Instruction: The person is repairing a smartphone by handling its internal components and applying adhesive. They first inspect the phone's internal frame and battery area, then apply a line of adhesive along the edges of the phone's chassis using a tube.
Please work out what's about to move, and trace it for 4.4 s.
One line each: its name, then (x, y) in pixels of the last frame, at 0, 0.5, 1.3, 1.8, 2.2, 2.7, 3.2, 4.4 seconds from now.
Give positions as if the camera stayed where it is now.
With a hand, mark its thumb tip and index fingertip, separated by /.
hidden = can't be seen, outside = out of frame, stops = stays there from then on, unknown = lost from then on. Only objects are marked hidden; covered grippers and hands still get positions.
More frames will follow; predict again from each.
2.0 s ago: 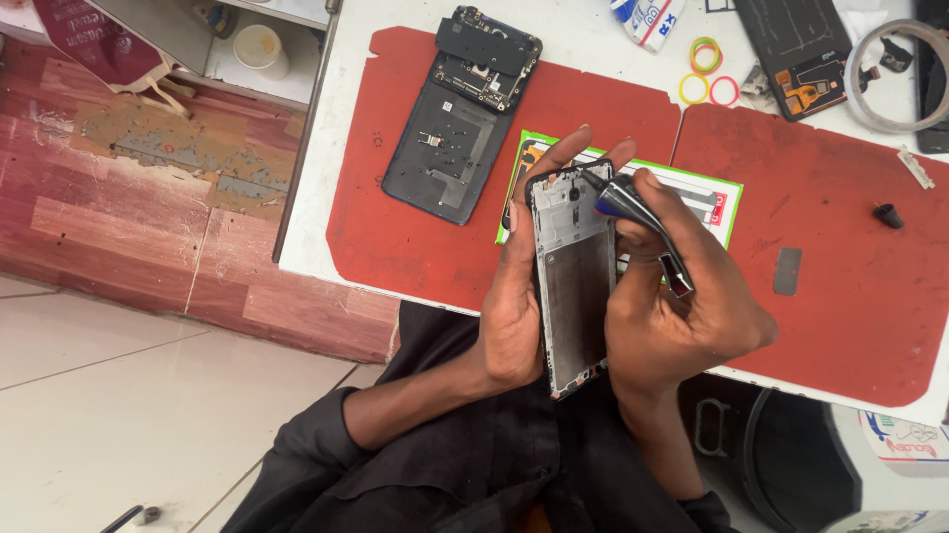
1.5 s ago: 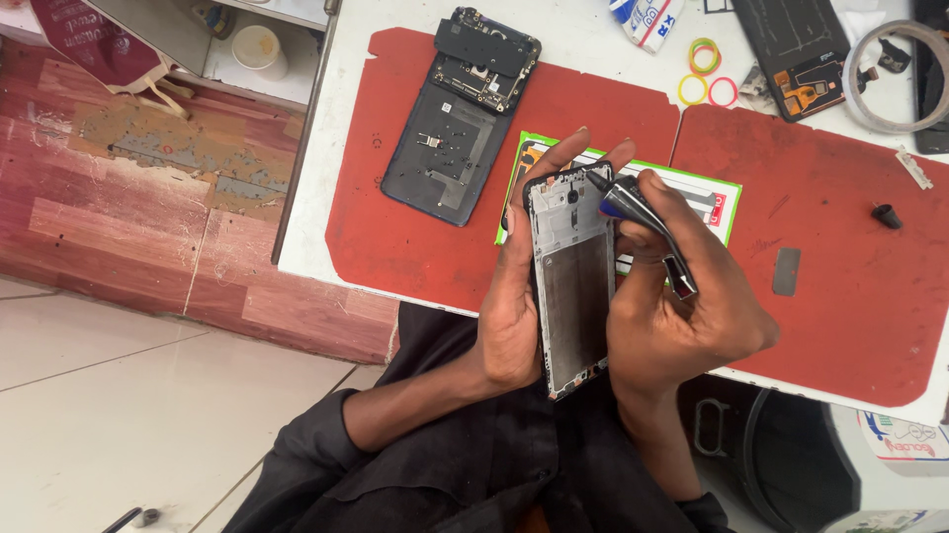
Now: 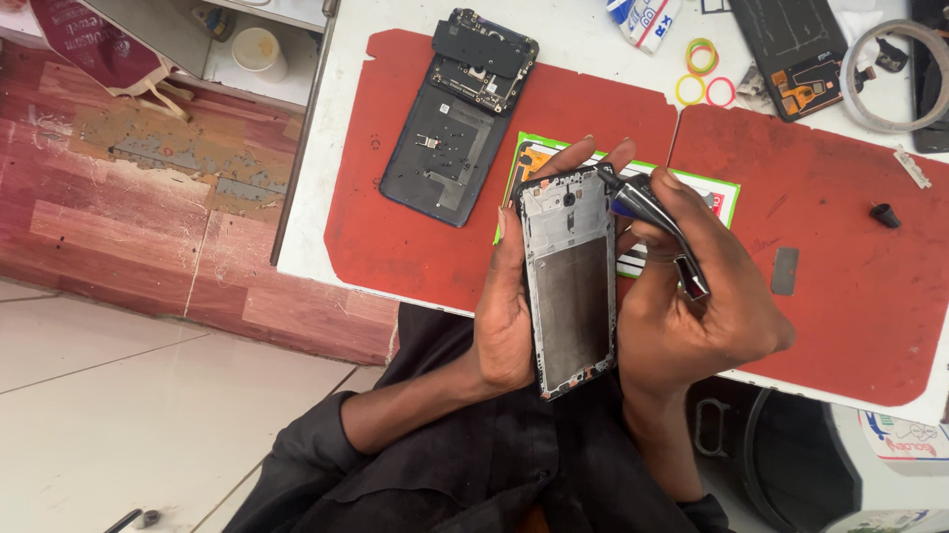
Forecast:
right hand: (662, 213)/(671, 178) (662, 217)/(669, 179) (667, 215)/(679, 183) (662, 216)/(681, 182) (664, 219)/(684, 182) (662, 201)/(686, 181) (668, 207)/(693, 178) (670, 203)/(695, 182)

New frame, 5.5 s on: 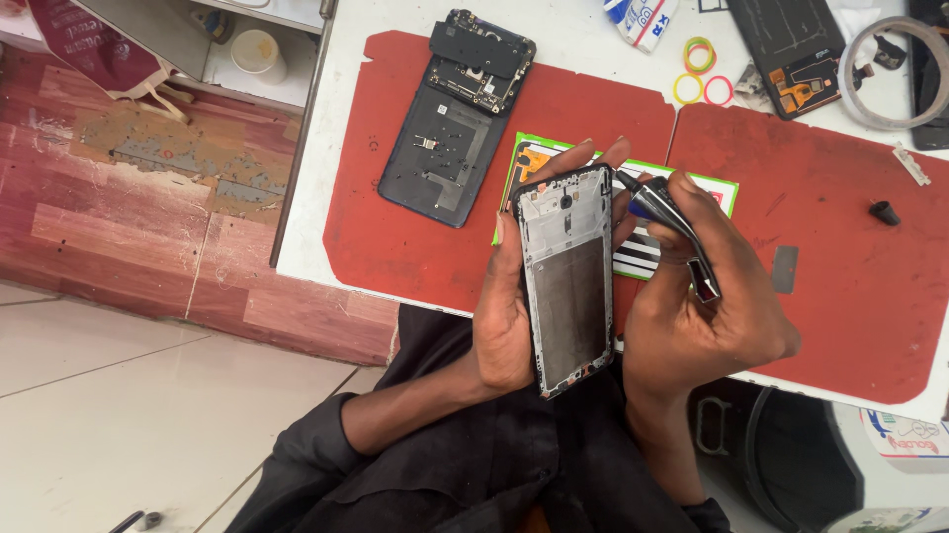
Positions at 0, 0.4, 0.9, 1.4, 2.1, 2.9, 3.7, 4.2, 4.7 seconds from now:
silver phone chassis with black rim: (566, 280) (568, 279) (573, 258) (644, 266) (613, 264) (586, 249) stops
black adhesive tube: (670, 224) (670, 222) (812, 273) (853, 242) (855, 192) (571, 260) (568, 261) stops
left hand: (493, 212)/(582, 151) (494, 211)/(583, 155) (472, 218)/(528, 101) (445, 272)/(576, 98) (527, 179)/(659, 172) (529, 175)/(613, 167) stops
right hand: (668, 205)/(690, 186) (674, 205)/(695, 180) (808, 287)/(831, 247) (885, 263)/(862, 225) (857, 219)/(867, 180) (567, 239)/(568, 202) (575, 245)/(568, 211) (582, 253)/(568, 211) (579, 253)/(566, 212)

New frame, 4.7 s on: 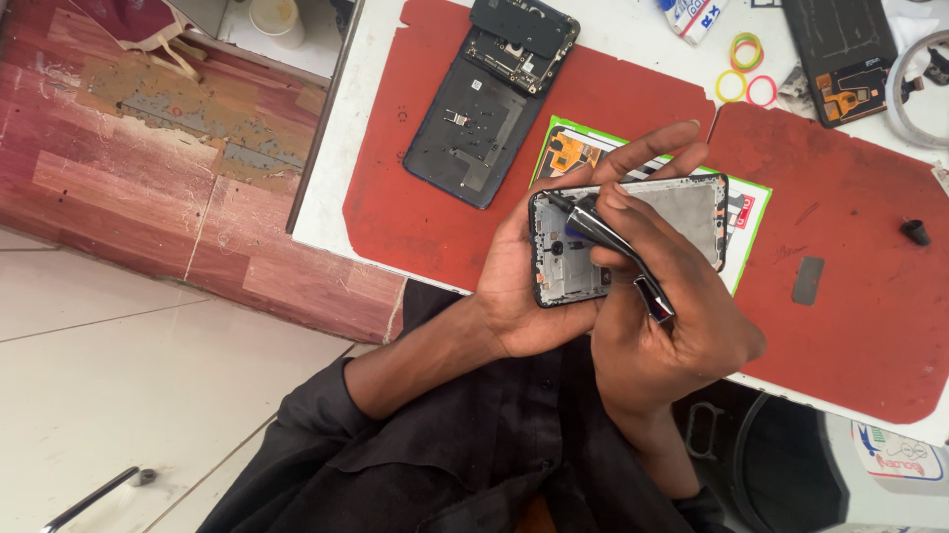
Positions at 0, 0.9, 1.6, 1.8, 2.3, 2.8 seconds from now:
black adhesive tube: (612, 246) (622, 243) (632, 241) (633, 243) (642, 241) (653, 240)
right hand: (627, 239)/(625, 193) (632, 234)/(629, 196) (641, 235)/(637, 201) (642, 233)/(640, 201) (651, 233)/(652, 197) (660, 225)/(661, 197)

